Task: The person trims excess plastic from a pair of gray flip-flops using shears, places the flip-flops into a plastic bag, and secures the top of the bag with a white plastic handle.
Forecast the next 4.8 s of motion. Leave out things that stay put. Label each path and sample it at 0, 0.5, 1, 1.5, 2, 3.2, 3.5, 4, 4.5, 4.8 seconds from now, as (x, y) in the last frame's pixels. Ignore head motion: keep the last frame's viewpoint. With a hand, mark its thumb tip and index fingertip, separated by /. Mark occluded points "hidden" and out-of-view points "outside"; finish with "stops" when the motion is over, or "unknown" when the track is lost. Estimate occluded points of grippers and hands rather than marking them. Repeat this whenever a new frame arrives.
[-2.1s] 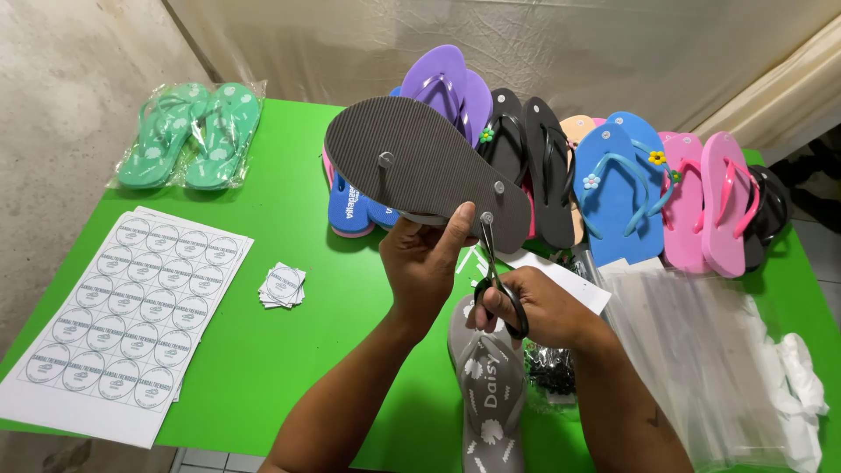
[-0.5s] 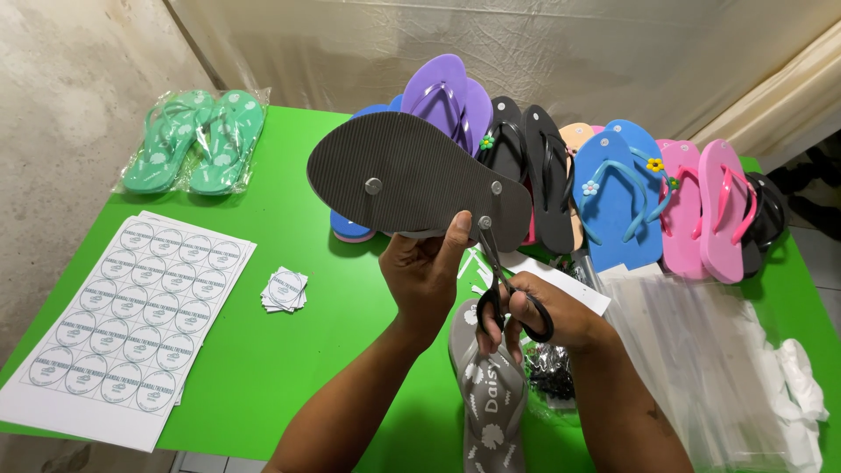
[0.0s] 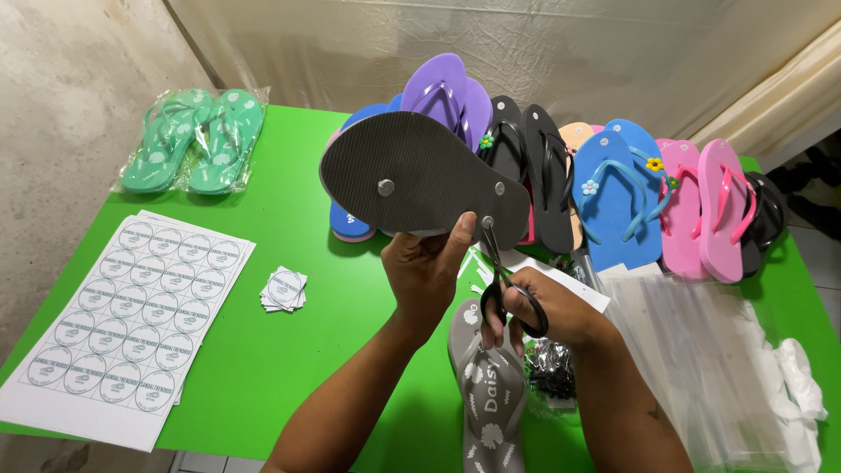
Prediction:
gray Daisy flip-flop: (420, 179) (415, 196) (429, 223) (407, 182) (406, 192) (449, 184) (413, 170) (407, 171) (445, 235) (483, 290)
black-handled scissors: (503, 282) (496, 283) (511, 287) (486, 280) (489, 280) (597, 240) (622, 245) (546, 299) (528, 296) (539, 319)
left hand: (470, 224)/(459, 218) (465, 229)/(449, 211) (469, 245)/(471, 228) (460, 221)/(446, 208) (458, 228)/(444, 214) (466, 210)/(454, 212) (428, 196)/(425, 202) (428, 196)/(418, 199) (451, 255)/(444, 249) (473, 307)/(467, 296)
right hand: (501, 287)/(492, 335) (480, 291)/(492, 329) (489, 299)/(518, 342) (470, 297)/(479, 336) (474, 288)/(482, 330) (559, 234)/(581, 225) (586, 243)/(584, 254) (518, 302)/(557, 323) (519, 321)/(522, 314) (558, 280)/(533, 259)

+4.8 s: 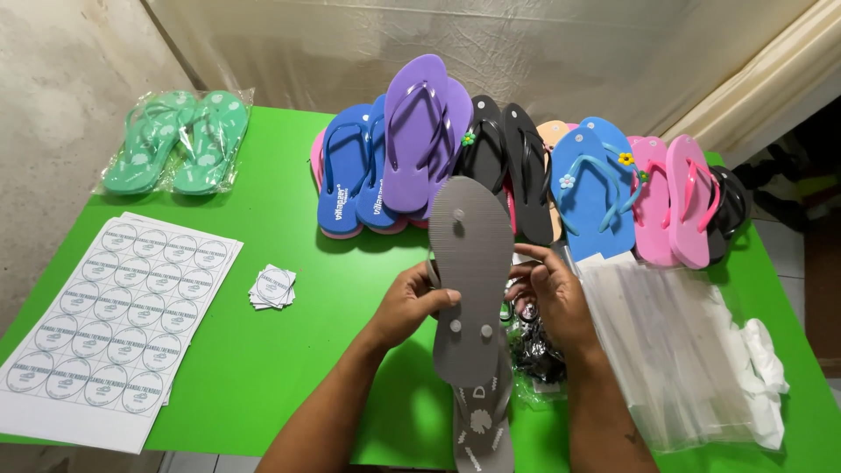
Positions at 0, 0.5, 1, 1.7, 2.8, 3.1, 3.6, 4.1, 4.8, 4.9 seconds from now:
gray Daisy flip-flop: (469, 279) (456, 318) (442, 335) (465, 350) (522, 262) (472, 208) (489, 223) (479, 229) (425, 198) (430, 201)
black-handled scissors: (523, 305) hidden hidden hidden hidden hidden hidden hidden (513, 283) (513, 283)
left hand: (460, 295)/(453, 286) (441, 259)/(434, 234) (442, 277)/(442, 264) (470, 297)/(470, 286) (480, 308)/(484, 284) (464, 277)/(469, 255) (470, 290)/(466, 280) (466, 285)/(456, 279) (411, 248)/(405, 255) (408, 248)/(408, 255)
right hand: (540, 265)/(516, 249) (480, 301)/(487, 302) (497, 288)/(483, 295) (481, 301)/(462, 298) (579, 273)/(571, 262) (515, 296)/(513, 261) (498, 284)/(492, 295) (492, 283)/(523, 262) (500, 304)/(523, 314) (504, 303)/(523, 312)

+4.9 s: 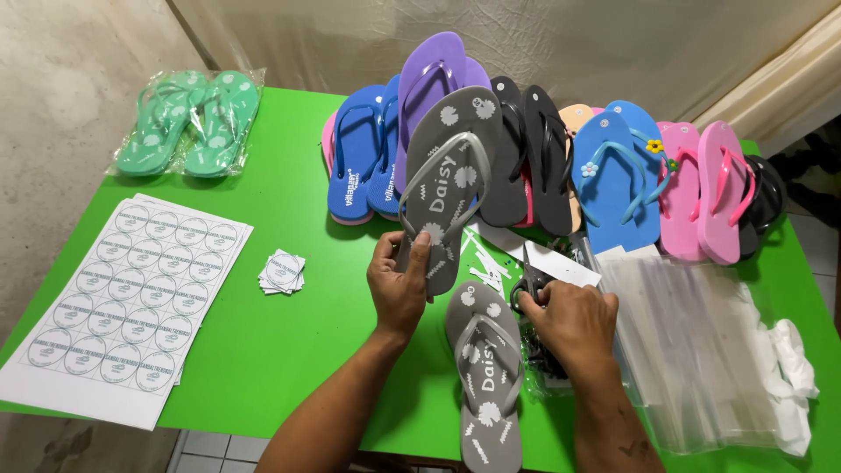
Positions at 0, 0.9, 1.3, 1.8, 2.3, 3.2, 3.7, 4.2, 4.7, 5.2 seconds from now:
gray Daisy flip-flop: (445, 188) (458, 183) (472, 185) (494, 196) (493, 197) (516, 220) (481, 248) (493, 236) (498, 221) (420, 175)
black-handled scissors: (530, 275) (490, 283) (491, 283) (496, 284) (496, 285) (576, 262) (563, 269) (571, 272) (572, 275) (539, 288)
left hand: (422, 236)/(421, 244) (455, 260)/(454, 251) (459, 263)/(458, 251) (456, 267)/(459, 250) (456, 268)/(459, 250) (479, 281)/(484, 268) (442, 249)/(453, 245) (433, 246)/(462, 249) (491, 286)/(484, 273) (417, 226)/(418, 220)
right hand: (519, 296)/(539, 305) (493, 310)/(514, 297) (494, 309)/(515, 295) (501, 305)/(523, 295) (503, 303)/(521, 300) (534, 270)/(566, 258) (523, 284)/(551, 270) (529, 280)/(560, 269) (531, 275)/(566, 266) (504, 302)/(527, 276)

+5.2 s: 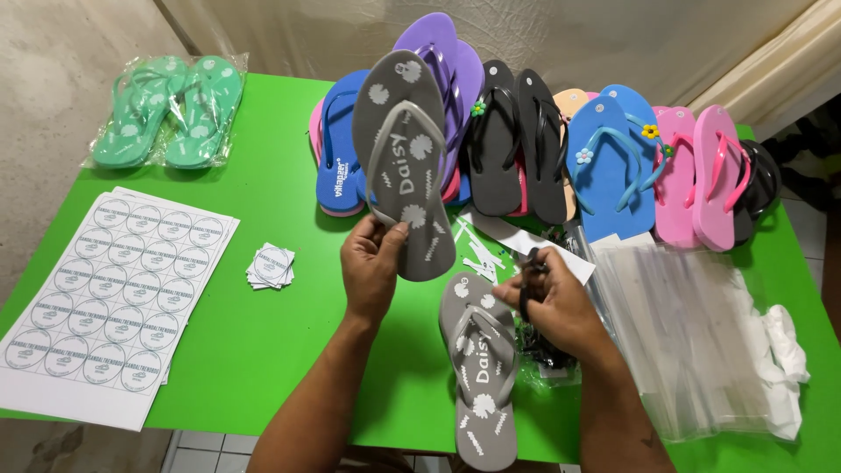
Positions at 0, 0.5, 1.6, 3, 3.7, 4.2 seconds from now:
gray Daisy flip-flop: (403, 164) (409, 176) (409, 292) stops
gray Daisy flip-flop: (480, 369) (549, 265) (536, 265) (474, 226) (505, 336) (518, 375)
black-handled scissors: (532, 279) (636, 259) (625, 259) (541, 272) (583, 263) (642, 259)
left hand: (407, 218)/(407, 211) (403, 230)/(401, 219) (492, 303)/(486, 292) (408, 239)/(456, 231) (504, 304)/(511, 308) (529, 356)/(532, 350)
right hand: (497, 293)/(520, 267) (599, 259)/(611, 251) (593, 244)/(597, 245) (500, 283)/(527, 265) (535, 276)/(571, 258) (666, 267)/(587, 237)

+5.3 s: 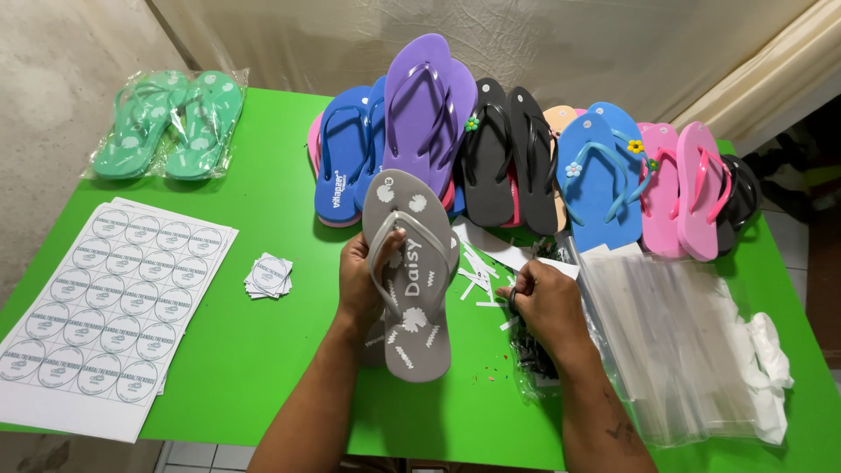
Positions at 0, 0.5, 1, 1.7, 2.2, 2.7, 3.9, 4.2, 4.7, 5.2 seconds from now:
gray Daisy flip-flop: (378, 331) (378, 331) (419, 293) (417, 236) (416, 234) (404, 229) (378, 288) (394, 282) (362, 307) (366, 310)
gray Daisy flip-flop: (411, 273) (456, 279) (540, 228) (483, 250) (486, 248) (553, 228) (476, 262) (494, 245) (472, 269) (430, 309)
left hand: (410, 226)/(396, 245) (457, 252)/(448, 261) (414, 290)/(387, 285) (413, 247)/(381, 284) (410, 245)/(378, 284) (401, 240)/(372, 281) (390, 268)/(422, 250) (372, 263)/(353, 261) (379, 338)/(321, 292) (384, 380)/(351, 336)
right hand: (498, 296)/(518, 295) (463, 321)/(466, 277) (529, 262)/(538, 259) (478, 281)/(482, 265) (486, 283)/(489, 273) (545, 259)/(544, 255) (491, 280)/(488, 265) (511, 273)/(512, 259) (495, 290)/(512, 256) (436, 336)/(465, 298)

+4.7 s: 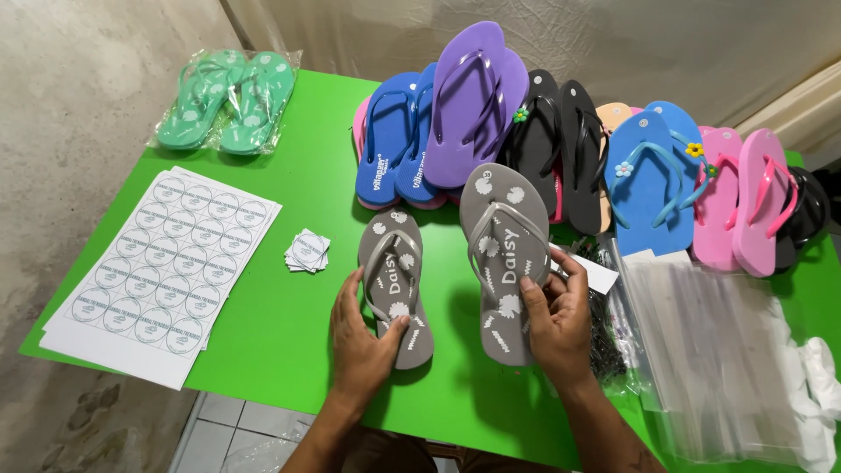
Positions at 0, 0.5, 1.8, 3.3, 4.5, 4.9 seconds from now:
gray Daisy flip-flop: (506, 260) (459, 297) (452, 296) stops
small black plastic hanger: hidden hidden hidden (643, 213) (628, 209) (515, 268)
left hand: (407, 320)/(355, 270) (410, 361)/(380, 316) (565, 438)/(569, 386) (606, 401)/(602, 344) (592, 390)/(595, 311) (520, 257)/(513, 256)
right hand: (528, 283)/(549, 250) (463, 323)/(495, 290) (574, 364)/(593, 345) (615, 207)/(618, 212) (615, 206)/(639, 187) (507, 265)/(515, 243)

